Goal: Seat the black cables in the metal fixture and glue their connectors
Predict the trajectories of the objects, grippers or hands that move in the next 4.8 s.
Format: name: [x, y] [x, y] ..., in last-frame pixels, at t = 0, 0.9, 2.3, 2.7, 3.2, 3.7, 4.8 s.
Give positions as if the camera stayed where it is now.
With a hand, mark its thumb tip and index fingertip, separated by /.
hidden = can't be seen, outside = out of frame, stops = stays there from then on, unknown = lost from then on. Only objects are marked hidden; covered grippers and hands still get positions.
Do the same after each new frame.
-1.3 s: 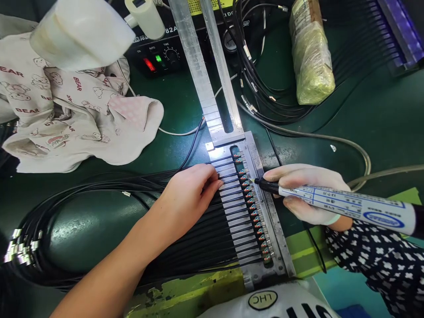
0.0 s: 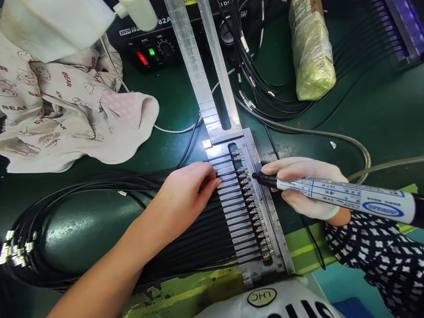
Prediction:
white and blue marker-style glue pen: [343, 195] [344, 199] [346, 214] [343, 208] [343, 207] [343, 208] [349, 229]
right hand: [277, 197]/[277, 178] [278, 201]/[277, 184] [280, 212]/[283, 193] [281, 204]/[280, 187] [281, 203]/[279, 189] [281, 203]/[279, 189] [283, 223]/[285, 207]

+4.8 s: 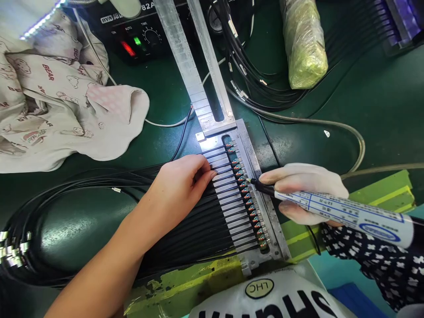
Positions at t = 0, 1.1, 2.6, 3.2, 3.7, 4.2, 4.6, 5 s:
white and blue marker-style glue pen: [339, 209] [340, 206] [336, 201] [337, 203] [343, 221] [340, 219] [337, 218] [333, 216]
right hand: [277, 209]/[277, 192] [279, 208]/[276, 190] [280, 204]/[276, 186] [280, 206]/[275, 187] [285, 221]/[282, 203] [281, 218]/[277, 201] stops

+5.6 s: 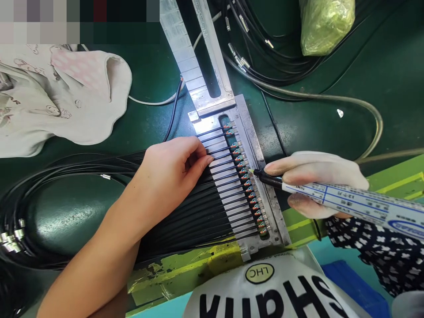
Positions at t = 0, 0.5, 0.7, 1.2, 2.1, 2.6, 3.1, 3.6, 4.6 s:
white and blue marker-style glue pen: [346, 201] [351, 202] [353, 205] [357, 211] [363, 223] [362, 222] [362, 222] [359, 218] [368, 236]

